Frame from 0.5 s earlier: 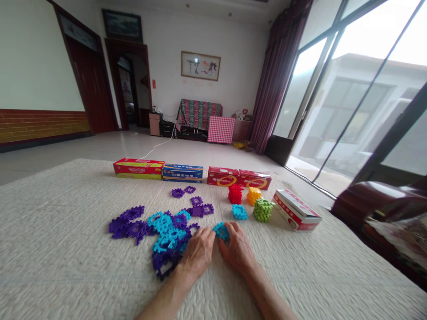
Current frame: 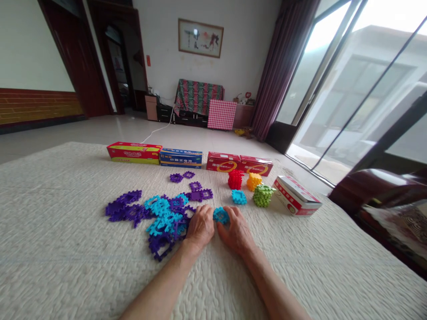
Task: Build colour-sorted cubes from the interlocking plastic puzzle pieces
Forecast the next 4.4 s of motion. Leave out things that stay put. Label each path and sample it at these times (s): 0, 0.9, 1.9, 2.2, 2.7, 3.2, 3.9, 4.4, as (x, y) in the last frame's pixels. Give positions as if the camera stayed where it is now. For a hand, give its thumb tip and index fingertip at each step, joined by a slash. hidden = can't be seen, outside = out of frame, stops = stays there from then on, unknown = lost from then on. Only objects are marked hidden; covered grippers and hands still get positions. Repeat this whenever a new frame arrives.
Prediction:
light blue square puzzle piece: (221, 215) (220, 215) (220, 216) (220, 216) (220, 216) (219, 216) (244, 209) (243, 210)
right hand: (222, 222)/(222, 209) (222, 223)/(220, 209) (236, 196)/(243, 190) (234, 200)/(244, 191) (234, 199)/(244, 188) (221, 225)/(216, 217) (249, 208)/(244, 202) (244, 212)/(241, 205)

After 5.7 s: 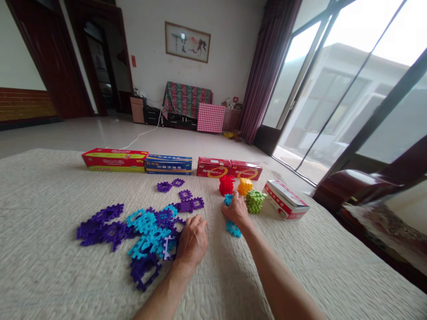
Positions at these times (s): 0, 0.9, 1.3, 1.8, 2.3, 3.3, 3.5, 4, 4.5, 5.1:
right hand: (227, 205)/(233, 192) (225, 200)/(233, 188) (226, 201)/(235, 189) (228, 205)/(236, 192) (227, 200)/(232, 193) (226, 202)/(231, 195) (226, 202)/(230, 197) (224, 202)/(228, 197) (225, 207)/(228, 200) (227, 209)/(227, 204)

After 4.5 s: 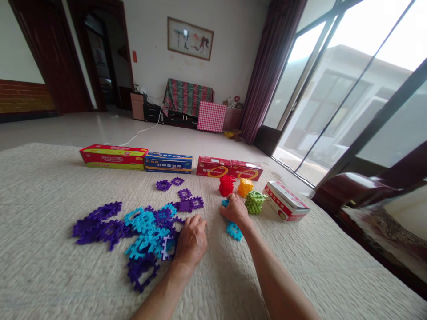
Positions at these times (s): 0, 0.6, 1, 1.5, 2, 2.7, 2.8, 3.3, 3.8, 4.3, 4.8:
light blue square puzzle piece: (234, 231) (234, 231) (234, 231) (234, 231) (237, 231) (240, 226) (239, 225) (233, 234) (230, 240) stops
stack of light blue puzzle pieces: (226, 204) (229, 209) (229, 206) (232, 213) stops
light blue square puzzle piece: hidden hidden hidden (205, 216) (197, 213) (186, 210) stops
light blue square puzzle piece: hidden hidden hidden hidden hidden (223, 207) (224, 205) (214, 208) hidden hidden hidden
left hand: (201, 227)/(207, 226) (201, 227)/(207, 227) (200, 228)/(207, 227) (197, 225)/(206, 209) (214, 220)/(224, 211) (221, 208)/(226, 205) (220, 206)/(225, 205) (206, 203)/(213, 200) (219, 213)/(227, 207) (228, 217)/(229, 211) (224, 220)/(232, 210)
right hand: (225, 207)/(228, 200) (227, 210)/(227, 204) (228, 203)/(232, 198) (206, 222)/(204, 208) (229, 235)/(238, 209) (233, 230)/(235, 215) (233, 231)/(235, 216) (233, 243)/(228, 228) (235, 221)/(234, 216) (237, 219)/(234, 216) (238, 219)/(233, 217)

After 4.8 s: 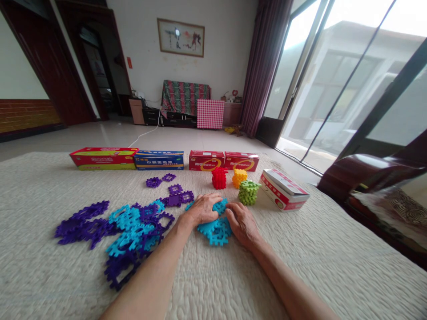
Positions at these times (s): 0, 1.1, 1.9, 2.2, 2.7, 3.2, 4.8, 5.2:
stack of light blue puzzle pieces: (220, 206) (220, 206) (209, 194) (203, 191) stops
left hand: (215, 212)/(224, 202) (192, 203)/(197, 201) (185, 214)/(192, 210) (185, 214)/(192, 210) (184, 215)/(194, 205) (181, 213)/(189, 195) (184, 209)/(191, 211) (191, 232)/(198, 236)
right hand: (228, 210)/(224, 208) (231, 207)/(228, 203) (210, 200)/(207, 189) (205, 197)/(202, 189) (207, 198)/(197, 189) (200, 214)/(190, 207) (205, 205)/(201, 210) (214, 221)/(214, 212)

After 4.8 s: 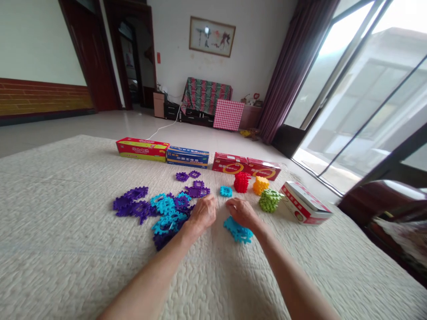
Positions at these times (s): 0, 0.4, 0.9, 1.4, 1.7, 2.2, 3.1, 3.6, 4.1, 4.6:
left hand: (213, 206)/(218, 209) (219, 227)/(224, 232) (214, 223)/(217, 227) stops
right hand: (231, 207)/(226, 210) (241, 222)/(240, 214) (232, 230)/(232, 223) (228, 195)/(230, 185) (224, 188)/(230, 182) (229, 186)/(234, 183) (235, 239)/(241, 224) (242, 230)/(245, 217) (223, 189)/(228, 182) (219, 191)/(228, 182)

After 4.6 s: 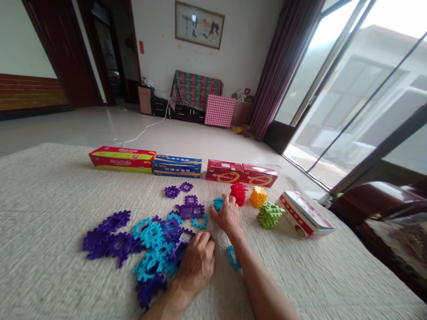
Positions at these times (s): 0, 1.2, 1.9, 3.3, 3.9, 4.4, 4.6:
light blue square puzzle piece: (234, 258) (234, 258) (234, 258) (234, 258) (234, 258) (244, 251) (243, 249)
right hand: (214, 207)/(223, 195) (218, 207)/(223, 197) (222, 209)/(225, 198) (221, 207)/(225, 198) (237, 223)/(239, 217) (241, 259)/(243, 237) (243, 257)/(239, 237)

